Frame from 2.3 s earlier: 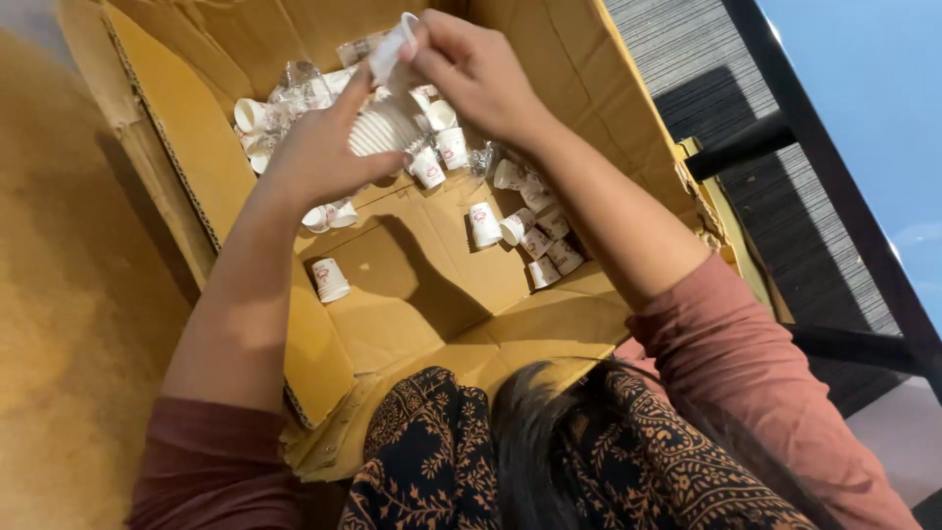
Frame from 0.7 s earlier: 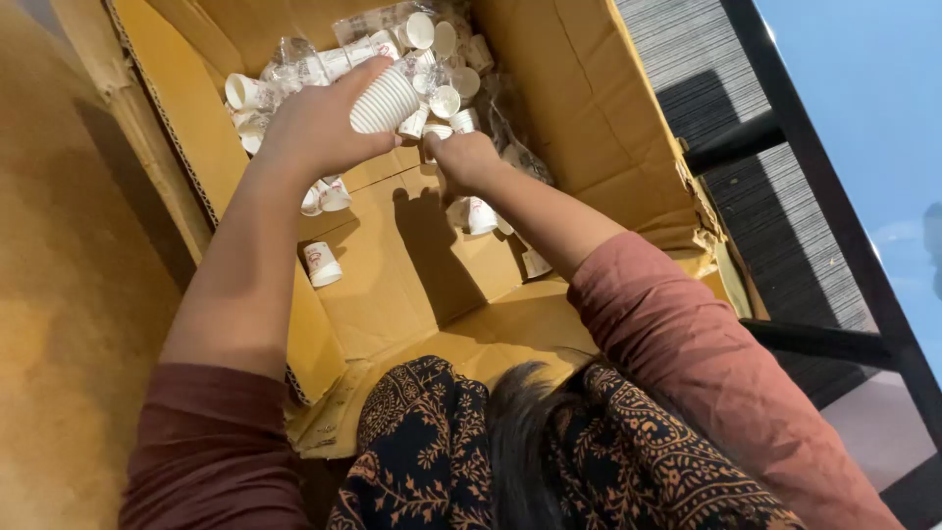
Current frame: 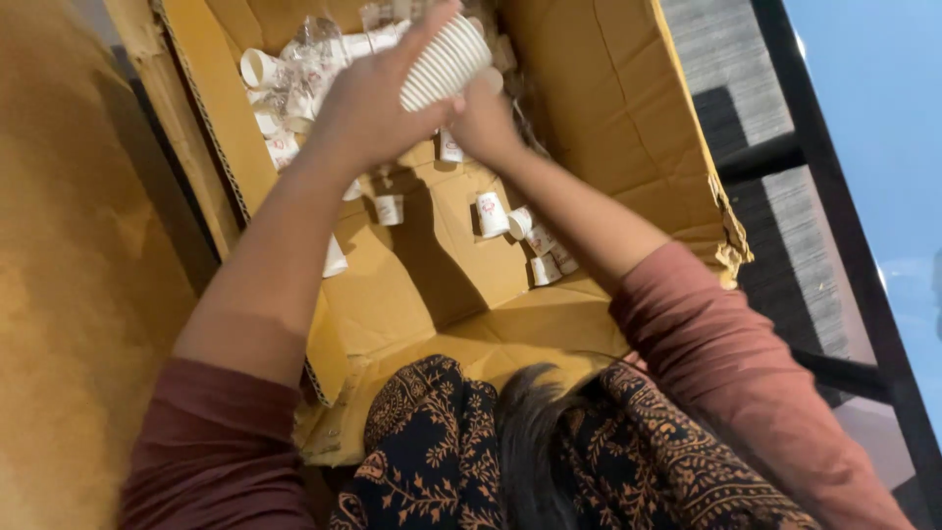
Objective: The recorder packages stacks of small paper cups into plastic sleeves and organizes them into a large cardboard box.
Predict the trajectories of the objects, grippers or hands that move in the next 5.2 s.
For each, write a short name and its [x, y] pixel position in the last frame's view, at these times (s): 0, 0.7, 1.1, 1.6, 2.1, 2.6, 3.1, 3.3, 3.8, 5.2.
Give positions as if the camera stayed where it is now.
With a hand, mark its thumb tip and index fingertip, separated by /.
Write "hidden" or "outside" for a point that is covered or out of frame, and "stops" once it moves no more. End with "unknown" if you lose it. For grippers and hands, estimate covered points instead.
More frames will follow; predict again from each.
tall stack of white paper cups: [439, 66] [422, 57] [448, 67] [450, 69] [435, 73] [449, 81] [451, 93] [441, 90] [449, 89] [413, 122]
small white paper cup: [486, 84] [503, 10] [491, 15] hidden hidden hidden hidden hidden hidden hidden
left hand: [462, 111]/[454, 5] [446, 103]/outside [466, 116]/outside [468, 117]/outside [453, 120]/[448, 13] [464, 139]/[458, 11] [464, 147]/[458, 29] [455, 144]/[448, 36] [462, 146]/[464, 21] [434, 147]/[438, 46]
right hand: [448, 93]/[440, 62] [510, 0]/[505, 25] [497, 3]/[478, 17] [498, 102]/[509, 107] [512, 58]/[520, 38] [498, 16]/outside [493, 150]/[498, 123] [509, 80]/[525, 39] outside [420, 202]/[438, 83]

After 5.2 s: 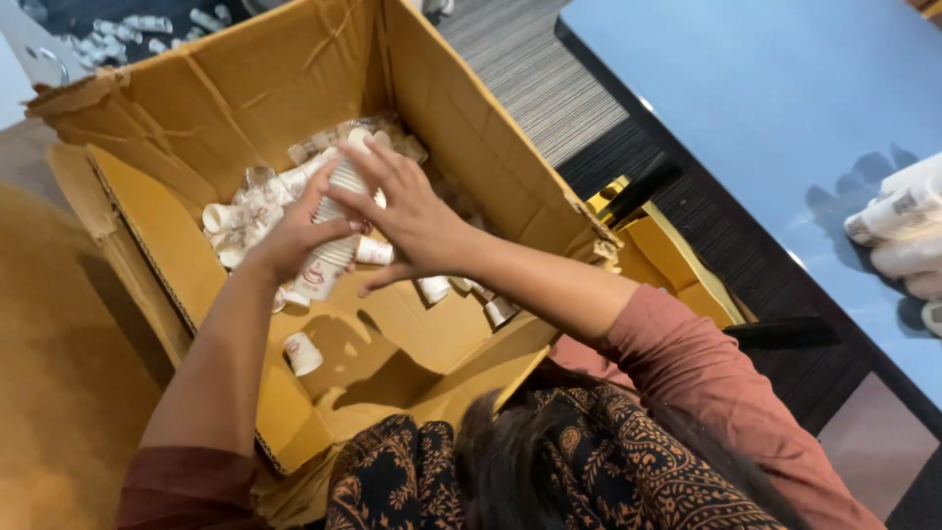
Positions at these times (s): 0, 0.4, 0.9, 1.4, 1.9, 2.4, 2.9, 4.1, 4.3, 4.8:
tall stack of white paper cups: [339, 213] [394, 254] [742, 89] stops
crumpled clear plastic sleeve with cups: hidden hidden [420, 214] [420, 214] [412, 221] [329, 228] [224, 214] stops
clear plastic scrap: hidden hidden hidden hidden hidden hidden [320, 241] [299, 219] stops
left hand: [360, 227]/[345, 154] [378, 190]/[424, 185] [264, 168]/[313, 170] [223, 198]/[184, 166] [300, 223]/[235, 155] [290, 223]/[217, 156] [297, 224]/[229, 152] [308, 218]/[257, 165] [305, 214]/[259, 170] [264, 207]/[246, 203]
right hand: [355, 270]/[338, 178] [408, 261]/[389, 203] [713, 90]/[766, 74] [735, 116]/[822, 118] [424, 201]/[422, 192] [411, 249]/[408, 212] [413, 295]/[414, 290] [344, 285]/[349, 277] [308, 204]/[322, 205] [347, 324]/[324, 311]

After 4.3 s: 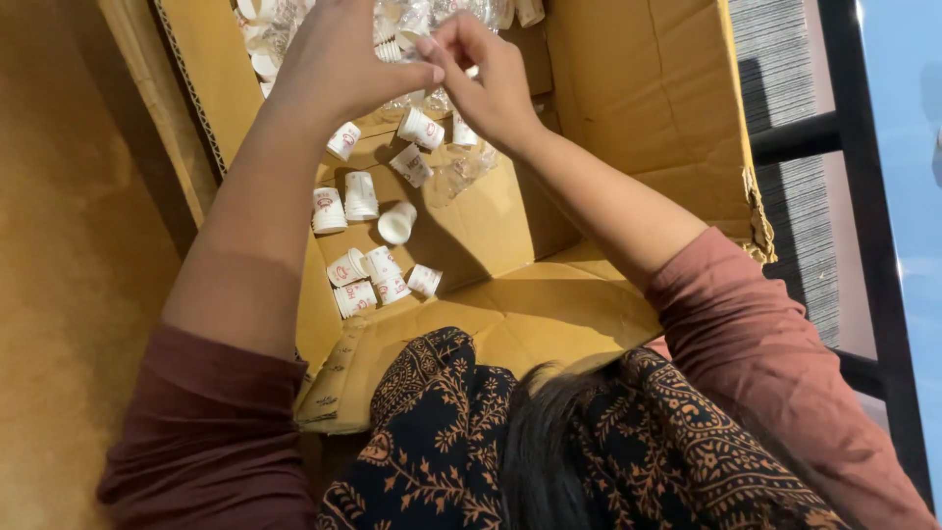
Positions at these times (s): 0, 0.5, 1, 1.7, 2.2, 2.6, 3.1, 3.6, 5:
short stack of white paper cups: hidden [354, 30] [381, 41] [396, 30] [393, 33] [397, 36] [387, 30] [386, 45] [396, 16]
small white paper cup: hidden [408, 254] [433, 183] [443, 200] [438, 132] [429, 10] hidden hidden hidden
small white paper cup: [412, 165] [412, 165] [412, 165] [412, 165] [412, 165] [412, 165] [378, 175] [427, 217] [433, 178]
left hand: [432, 71]/outside [380, 39]/[354, 23] [428, 67]/[377, 11] [430, 57]/outside [439, 68]/[401, 14] [426, 70]/outside [427, 48]/[390, 11] [424, 86]/[399, 37] [448, 30]/[406, 2]
right hand: [429, 55]/[442, 62] [413, 215]/[391, 191] [442, 193]/[449, 193] [432, 44]/[419, 54] [455, 146]/[458, 136] [423, 27]/[431, 46] [385, 175]/[364, 126] [444, 218]/[447, 202] [435, 172]/[440, 167]

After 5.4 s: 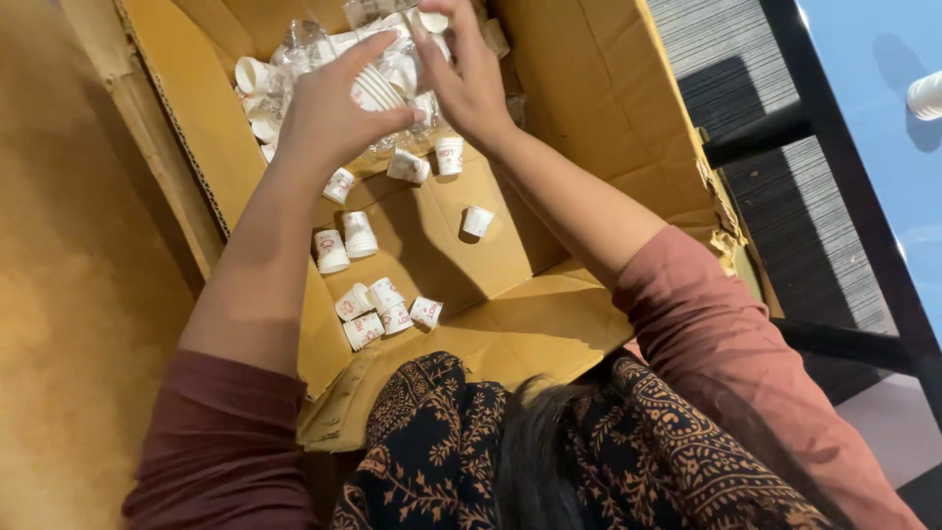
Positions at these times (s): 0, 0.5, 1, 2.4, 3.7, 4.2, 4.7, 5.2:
short stack of white paper cups: [374, 91] [354, 73] [360, 70] [370, 87] [373, 76] [375, 89] [407, 110] [407, 132]
left hand: [410, 113]/[383, 46] [405, 74]/[368, 53] [407, 81]/[369, 55] [412, 105]/[375, 54] [399, 92]/[352, 50] [406, 117]/[379, 47] [409, 161]/[430, 57] [410, 170]/[437, 80]
right hand: [415, 49]/[424, 14] [476, 227]/[483, 202] [485, 218]/[486, 210] [454, 157]/[449, 149] [431, 293]/[412, 283] [436, 172]/[427, 165] [432, 84]/[419, 101] [409, 111]/[395, 117]

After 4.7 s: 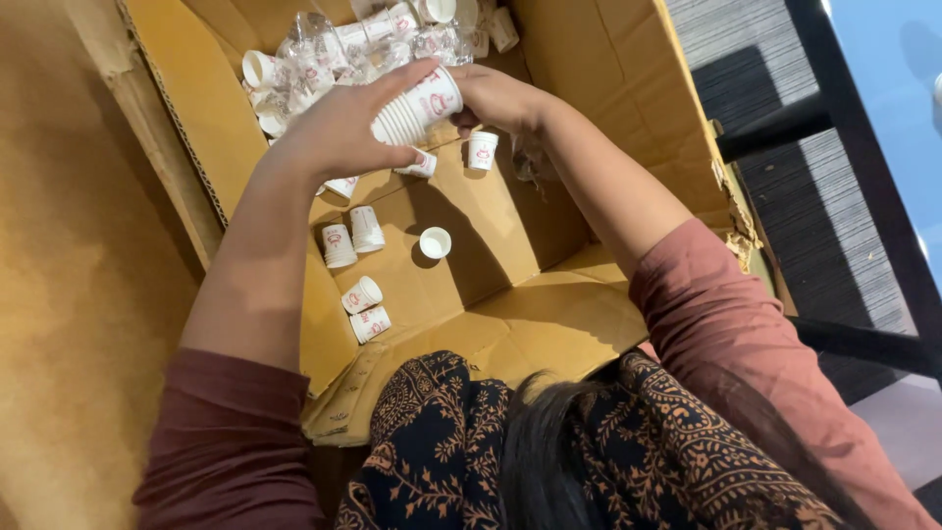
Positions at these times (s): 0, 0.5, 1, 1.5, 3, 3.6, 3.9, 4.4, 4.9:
short stack of white paper cups: [409, 113] [410, 136] [394, 98] [400, 112] [381, 90] [400, 107] [362, 78] [400, 93] [380, 88]
small white paper cup: [434, 243] [434, 243] [426, 245] [469, 88] hidden hidden hidden hidden hidden
small white paper cup: hidden hidden hidden hidden [540, 262] [437, 67] hidden hidden hidden
left hand: [411, 165]/[432, 60] [413, 173]/[439, 83] [431, 117]/[406, 67] [433, 142]/[419, 67] [415, 108]/[382, 51] [431, 132]/[402, 43] [393, 108]/[368, 51] [422, 116]/[384, 59] [405, 113]/[364, 52]
right hand: [434, 87]/[421, 104] [411, 114]/[398, 121] [438, 252]/[443, 243] [444, 99]/[453, 95] [515, 235]/[509, 209] [463, 60]/[445, 40] [406, 64]/[398, 40] [380, 347]/[373, 332] [395, 232]/[375, 219]

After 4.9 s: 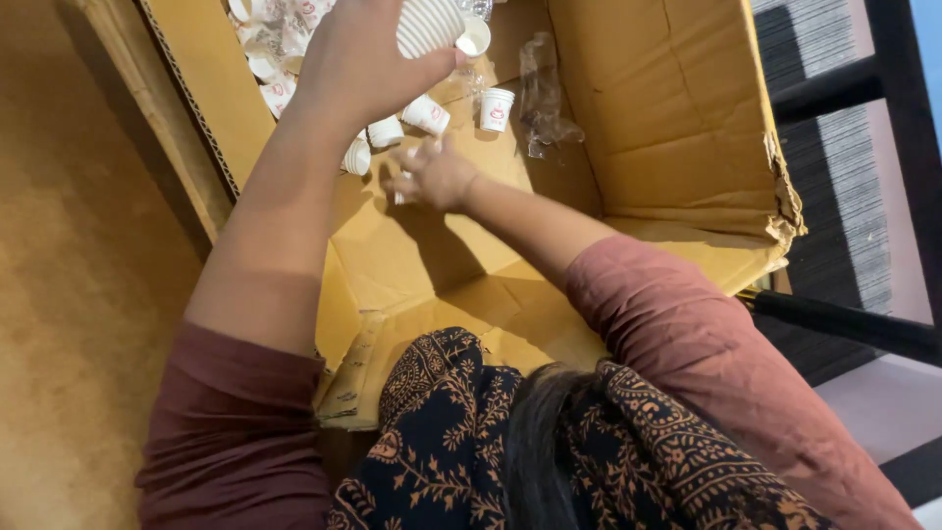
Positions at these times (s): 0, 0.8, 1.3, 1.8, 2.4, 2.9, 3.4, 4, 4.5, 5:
short stack of white paper cups: [427, 25] [421, 36] [436, 45] [412, 22] [409, 33] [421, 50] [423, 26] [426, 49] [414, 34] [416, 34]
small white paper cup: hidden hidden [462, 242] [443, 228] [450, 160] [472, 47] hidden hidden hidden hidden
small white paper cup: hidden hidden [521, 260] [521, 260] [521, 260] [521, 260] [521, 260] [521, 260] [521, 260] [457, 248]
left hand: [452, 58]/outside [447, 77]/outside [458, 82]/[440, 4] [446, 39]/outside [438, 76]/outside [440, 96]/outside [447, 53]/outside [445, 95]/outside [433, 71]/[414, 12] [439, 70]/[405, 19]
right hand: [410, 192]/[390, 176] [464, 82]/[472, 17] outside/[457, 25] [441, 241]/[451, 236] [451, 171]/[459, 165] [459, 46]/[473, 52] [453, 84]/[473, 98] [476, 128]/[471, 123] [469, 3]/[462, 14] [438, 250]/[431, 230]

